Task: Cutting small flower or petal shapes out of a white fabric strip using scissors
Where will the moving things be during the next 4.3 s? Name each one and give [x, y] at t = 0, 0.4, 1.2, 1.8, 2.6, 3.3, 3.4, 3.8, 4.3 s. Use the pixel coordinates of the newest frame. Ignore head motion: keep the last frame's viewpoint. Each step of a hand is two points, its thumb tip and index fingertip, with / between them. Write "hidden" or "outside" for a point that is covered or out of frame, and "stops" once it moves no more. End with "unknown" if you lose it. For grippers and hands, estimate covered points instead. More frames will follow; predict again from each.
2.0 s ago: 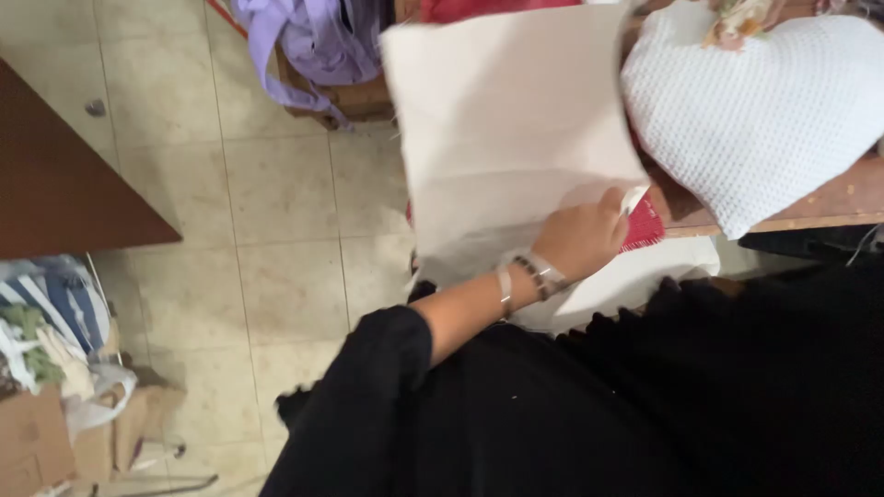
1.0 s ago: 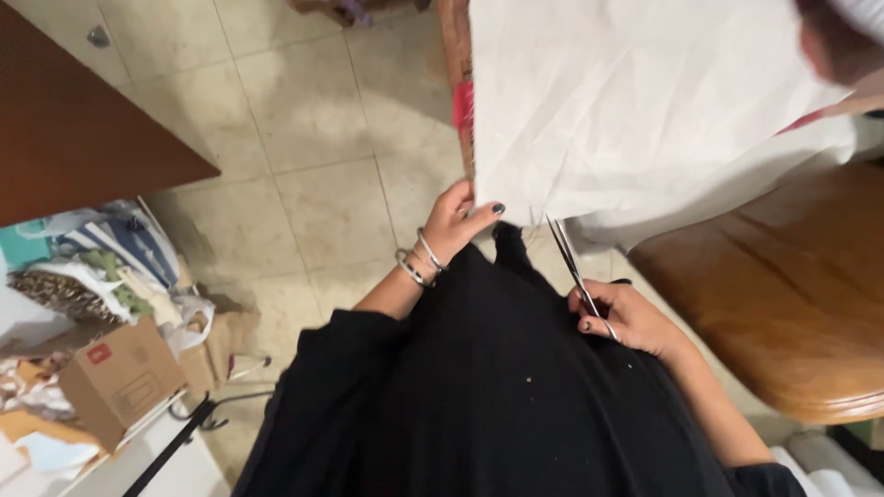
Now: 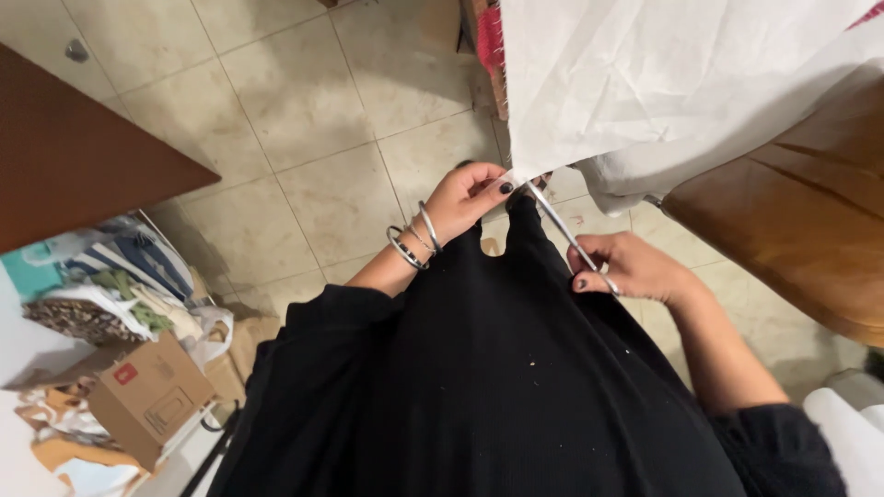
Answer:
metal scissors: [575, 244] [534, 228] [528, 230] [604, 235] [681, 196] [569, 225] [567, 228] [555, 218] [556, 217]
large white fabric sheet: [649, 62] [645, 53] [640, 59] outside outside [646, 38] [646, 51] [648, 57] [649, 63]
left hand: [511, 186]/[512, 180] [508, 182]/[510, 177] [503, 181]/[508, 180] [454, 164]/[463, 150] outside/[612, 16] [534, 156]/[522, 147] [543, 162]/[533, 164] [542, 180]/[528, 185] [541, 180]/[524, 187]
right hand: [569, 285]/[573, 274] [525, 272]/[530, 265] [513, 266]/[524, 267] [586, 268]/[583, 264] [661, 236]/[651, 230] [565, 264]/[556, 260] [557, 269]/[546, 261] [540, 262]/[541, 253] [537, 265]/[547, 261]

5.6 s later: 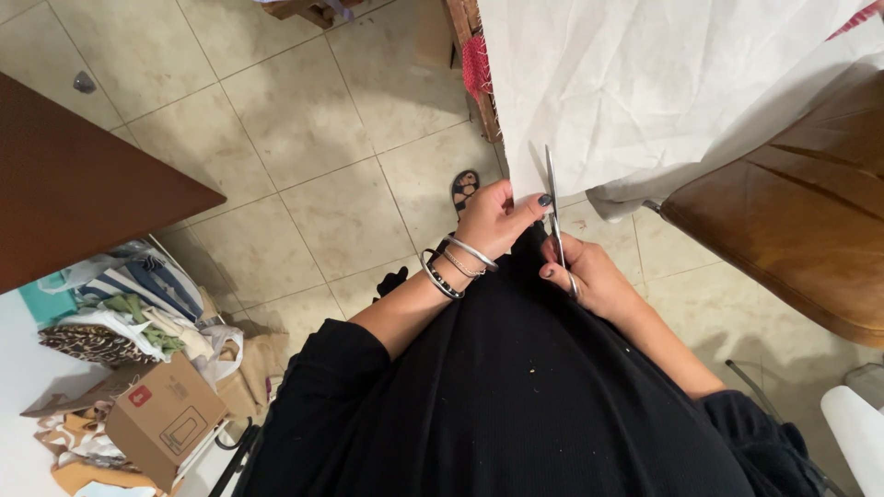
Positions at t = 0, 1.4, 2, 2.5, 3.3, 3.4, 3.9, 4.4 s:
metal scissors: [555, 221] [559, 169] [568, 154] [566, 130] [558, 63] [561, 65] [567, 38] outside
large white fabric sheet: [635, 72] [646, 2] outside outside outside outside outside outside
left hand: [545, 201]/[531, 212] [548, 168]/[534, 146] [536, 104]/[526, 59] [540, 114]/[528, 54] [549, 122]/[536, 60] [547, 114]/[534, 55] [534, 9]/outside [537, 8]/outside
right hand: [539, 269]/[552, 267] [539, 222]/[549, 233] [553, 211]/[563, 218] [553, 185]/[565, 198] [545, 118]/[563, 143] [550, 123]/[568, 145] [561, 102]/[572, 123] [553, 60]/[562, 88]

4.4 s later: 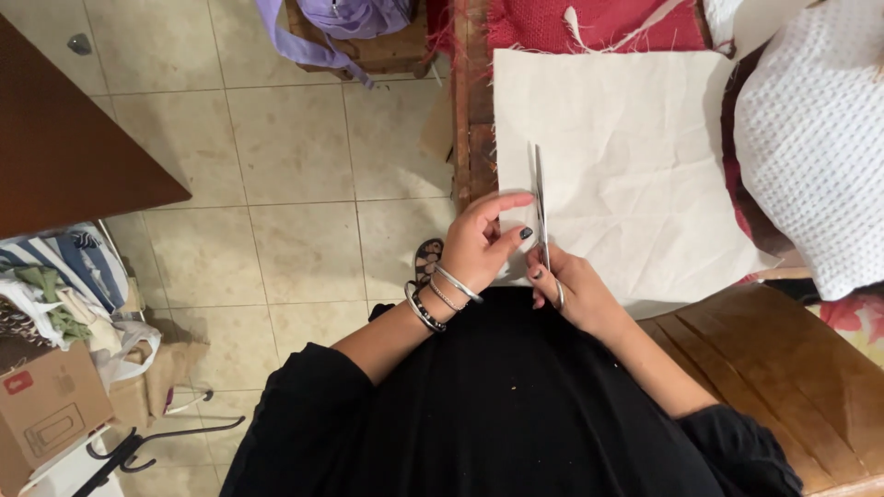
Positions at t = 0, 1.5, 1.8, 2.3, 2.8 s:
metal scissors: [543, 221] [555, 173] [554, 152] [596, 135] outside
long white fabric strip: hidden hidden hidden [513, 164] [688, 406]
left hand: [525, 229]/[525, 196] [546, 179]/[538, 127] [541, 182]/[535, 132] [520, 202]/[525, 175] [645, 485]/[702, 462]
right hand: [527, 265]/[529, 279] [540, 222]/[546, 236] [538, 206]/[545, 224] [578, 191]/[557, 197] outside

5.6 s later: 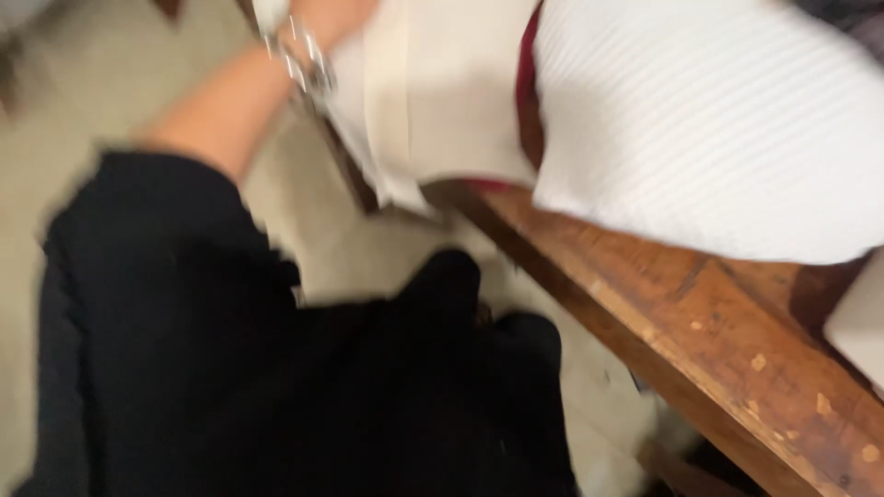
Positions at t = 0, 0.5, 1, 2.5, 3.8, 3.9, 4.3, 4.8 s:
metal scissors: hidden hidden hidden [492, 267] [492, 306] [491, 307] [479, 315] [485, 321]
long white fabric strip: [389, 97] [381, 69] [372, 47] [352, 92] [345, 93] [342, 92] [341, 90] [355, 92]
left hand: [374, 72]/[378, 56] [401, 57]/[394, 46] [385, 179]/[400, 162] [454, 227]/[449, 186] [421, 225]/[444, 184] [418, 225]/[440, 183] [424, 226]/[441, 184] [430, 249]/[452, 203]

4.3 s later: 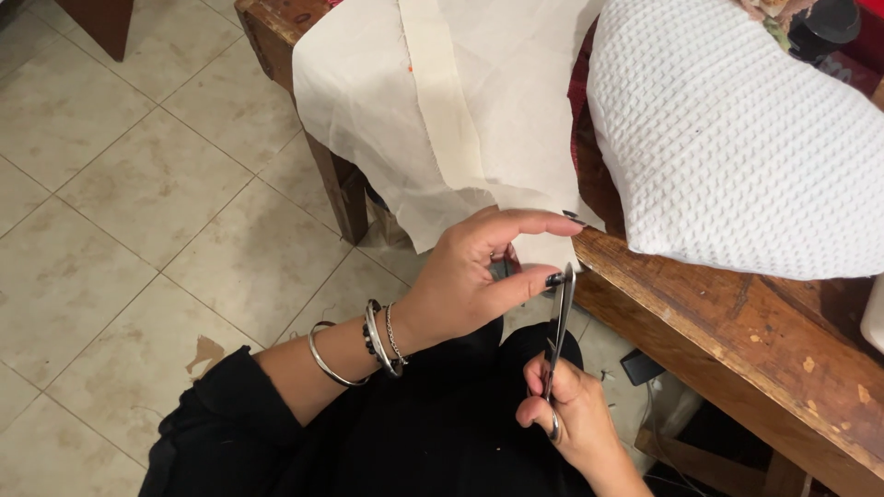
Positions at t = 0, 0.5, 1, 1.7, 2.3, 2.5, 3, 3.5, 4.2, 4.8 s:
metal scissors: [558, 342] [567, 348] [560, 366] [555, 380] [557, 384] [559, 388] [551, 389] [552, 392] [561, 390] [564, 391]
long white fabric strip: [456, 145] [468, 145] [473, 159] [477, 185] [477, 191] [477, 190] [479, 195] [479, 194] [472, 192] [476, 177]
white fabric petal: hidden hidden hidden hidden hidden hidden hidden hidden [516, 346] [548, 325]
left hand: [549, 273]/[573, 233] [555, 295]/[584, 251] [535, 310]/[576, 270] [505, 333]/[552, 302] [492, 348]/[555, 325] [489, 351]/[555, 331] [487, 363]/[555, 349] [484, 363]/[553, 350] [512, 334]/[557, 310] [523, 290]/[542, 264]
right hand: [522, 404]/[540, 395] [539, 410]/[547, 396] [547, 431]/[554, 418] [535, 443]/[558, 431] [550, 455]/[569, 435] [556, 459]/[574, 439] [553, 454]/[570, 433] [556, 460]/[574, 436] [548, 452]/[576, 435] [581, 465]/[559, 433]

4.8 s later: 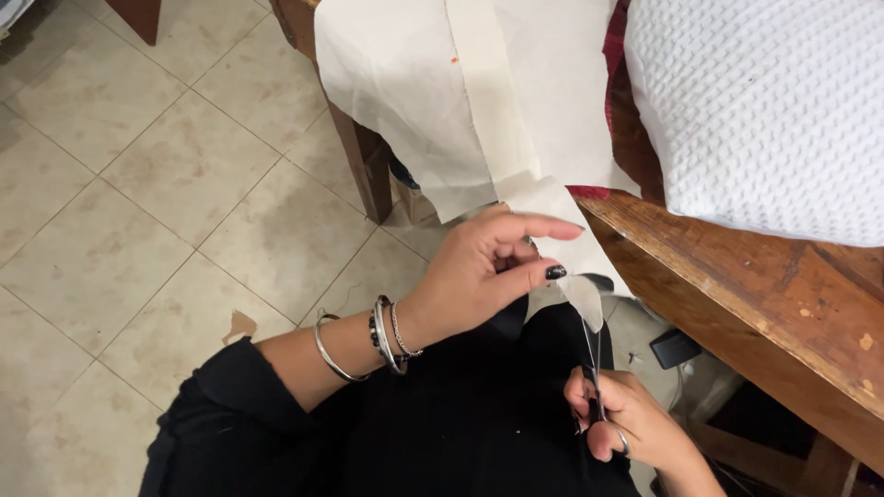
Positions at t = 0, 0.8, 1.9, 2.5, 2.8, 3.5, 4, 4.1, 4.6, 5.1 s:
metal scissors: [595, 370] [598, 336] [596, 334] [600, 344] [596, 347] [602, 352] [602, 360] [601, 360] [599, 369] [601, 378]
long white fabric strip: [508, 145] [508, 141] [509, 138] [509, 141] [504, 138] [510, 146] [515, 147] [513, 149] [526, 153] [524, 163]
white fabric petal: [581, 300] [632, 313] [639, 304] [626, 313] [625, 323] [590, 328] [578, 324] [574, 323] [554, 328] [529, 339]
left hand: [555, 263]/[576, 236] [590, 284]/[602, 261] [590, 278]/[598, 259] [589, 278]/[609, 253] [585, 295]/[612, 267] [576, 296]/[614, 260] [562, 299]/[614, 271] [570, 296]/[611, 269] [560, 298]/[620, 282] [542, 318]/[616, 302]
right hand: [612, 445]/[589, 413] [590, 410]/[569, 384] [568, 392]/[568, 385] [573, 405]/[577, 392] [579, 405]/[576, 388] [579, 414]/[580, 393] [580, 425]/[587, 407] [580, 429]/[586, 409] [582, 439]/[587, 412] [570, 431]/[599, 424]

